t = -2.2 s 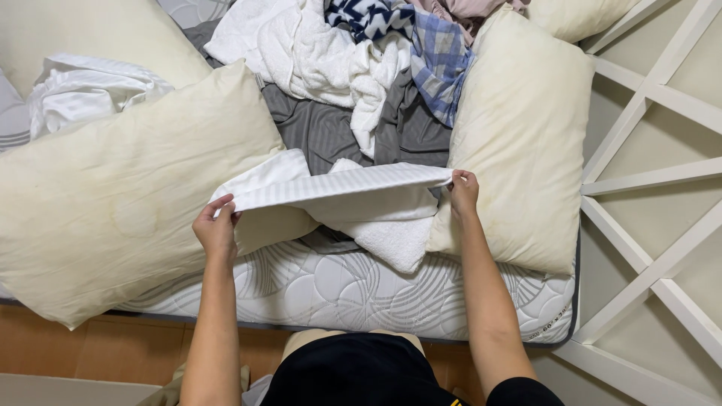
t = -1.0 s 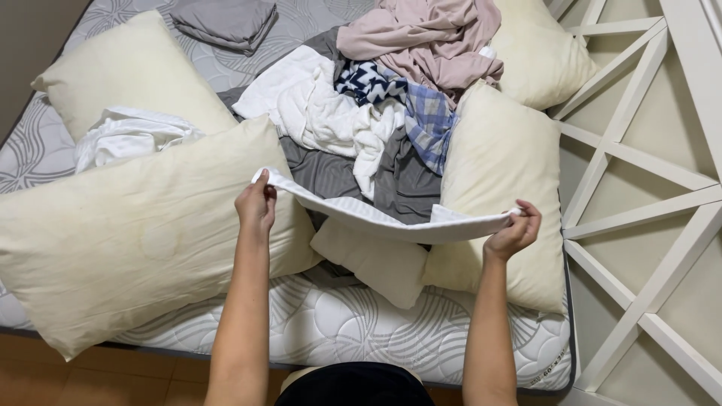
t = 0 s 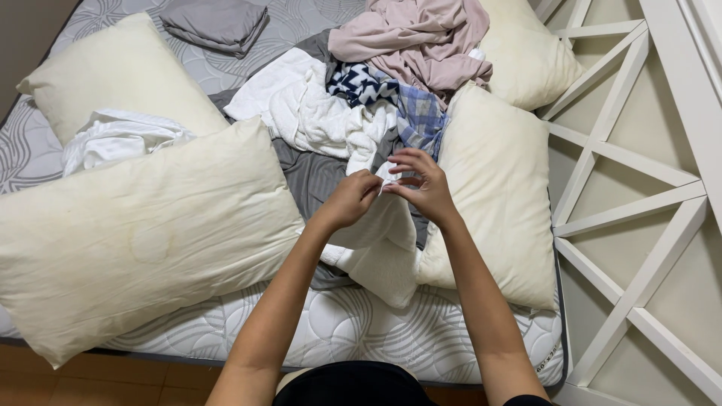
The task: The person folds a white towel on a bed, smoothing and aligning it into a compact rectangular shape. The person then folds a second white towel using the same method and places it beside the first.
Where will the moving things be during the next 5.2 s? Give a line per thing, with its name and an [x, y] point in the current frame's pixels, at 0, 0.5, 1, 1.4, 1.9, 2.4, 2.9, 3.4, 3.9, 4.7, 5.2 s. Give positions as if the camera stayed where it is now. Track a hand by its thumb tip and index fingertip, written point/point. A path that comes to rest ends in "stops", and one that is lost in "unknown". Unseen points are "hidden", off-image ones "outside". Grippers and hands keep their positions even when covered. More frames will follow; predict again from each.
white striped cloth: [378, 218] [380, 212] [386, 201] [368, 172] [367, 222] [364, 233] [357, 231] [370, 206] [363, 238] [357, 235] [351, 241]
left hand: [378, 189]/[380, 186] [356, 208]/[357, 197] [316, 190]/[314, 184] [307, 120]/[313, 114] [315, 247]/[318, 242] [322, 250]/[316, 256] [323, 224]/[322, 227] [324, 196]/[323, 203] [321, 227]/[321, 231] [313, 224]/[314, 222] [303, 237]/[300, 241]
right hand: [387, 184]/[389, 164] [402, 180]/[402, 175] [452, 164]/[456, 161] [446, 141]/[449, 140] [420, 248]/[421, 246] [413, 261]/[414, 260] [403, 228]/[396, 232] [411, 225]/[406, 232] [403, 254]/[402, 253] [398, 242]/[399, 243] [391, 254]/[398, 259]

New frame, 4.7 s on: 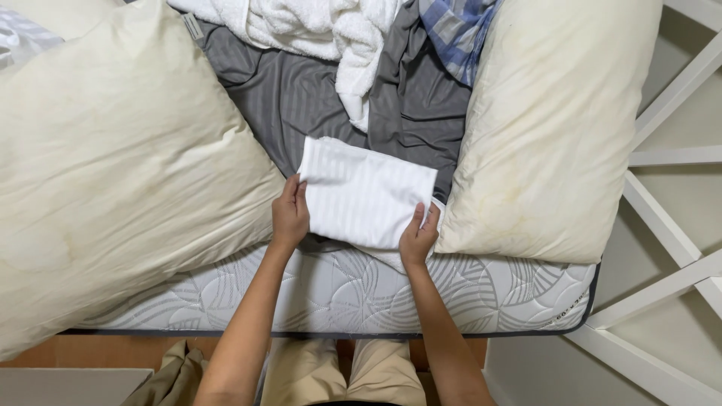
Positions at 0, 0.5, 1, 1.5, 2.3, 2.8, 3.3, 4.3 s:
white striped cloth: [364, 195] [355, 197] [357, 196] [358, 186] [348, 185] [371, 182] [375, 175] [394, 173]
left hand: [303, 185]/[304, 179] [291, 198]/[288, 201] [291, 202]/[285, 194] [348, 202]/[351, 174] [312, 167]/[297, 158] [313, 169]/[298, 161] [325, 143]/[308, 148] [344, 150]/[338, 135]
right hand: [419, 204]/[419, 201] [408, 211]/[416, 214] [408, 217]/[418, 210] [359, 194]/[372, 168] [384, 211]/[400, 210] [416, 212]/[426, 204] [398, 194]/[408, 189] [421, 220]/[431, 208]

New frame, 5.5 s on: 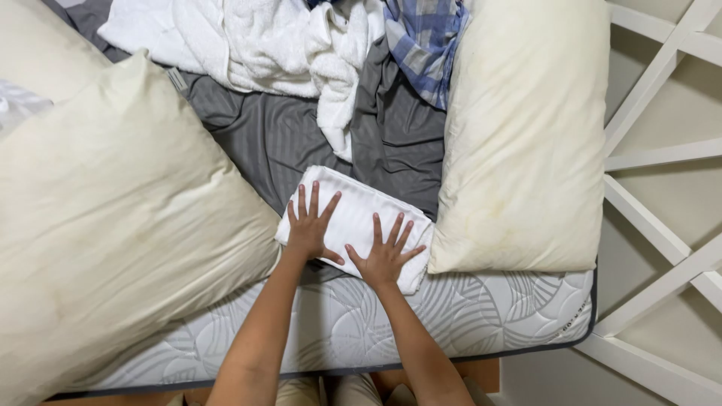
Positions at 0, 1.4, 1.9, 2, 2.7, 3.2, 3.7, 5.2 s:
white striped cloth: [361, 226] [366, 237] [365, 239] [364, 237] [360, 240] [375, 250] [369, 245] [376, 250]
crumpled white terry towel: [329, 65] [329, 65] [329, 65] [329, 65] [329, 65] [329, 65] [329, 65] [319, 50]
left hand: [341, 264]/[337, 193] [336, 212]/[351, 214] [354, 209]/[357, 204] [351, 207]/[353, 205] [348, 215]/[331, 200] [343, 238]/[319, 221] [345, 245]/[348, 221] [292, 139]/[274, 106]
right hand: [345, 246]/[376, 212] [330, 254]/[351, 234] [356, 284]/[374, 257] [362, 285]/[372, 255] [352, 258]/[387, 244] [394, 249]/[391, 234] [363, 245]/[377, 223] [330, 158]/[347, 138]

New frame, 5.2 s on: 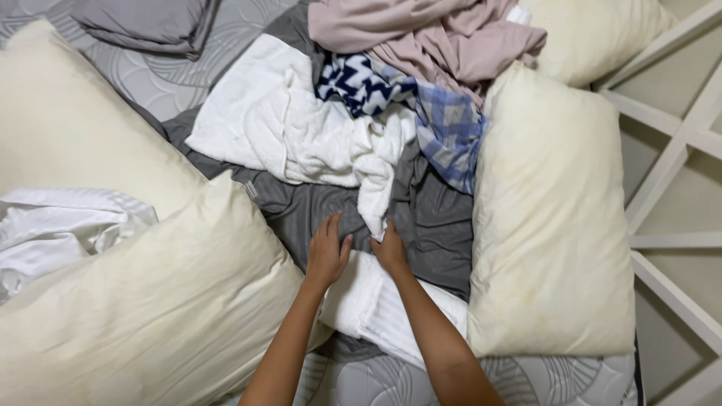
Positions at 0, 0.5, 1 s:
crumpled white terry towel: [367, 161] [371, 174] [441, 255]
left hand: [349, 236]/[336, 211] [355, 244]/[340, 200] [399, 220]/[388, 202]
right hand: [371, 238]/[385, 222] [367, 204]/[367, 204] [548, 156]/[543, 148]

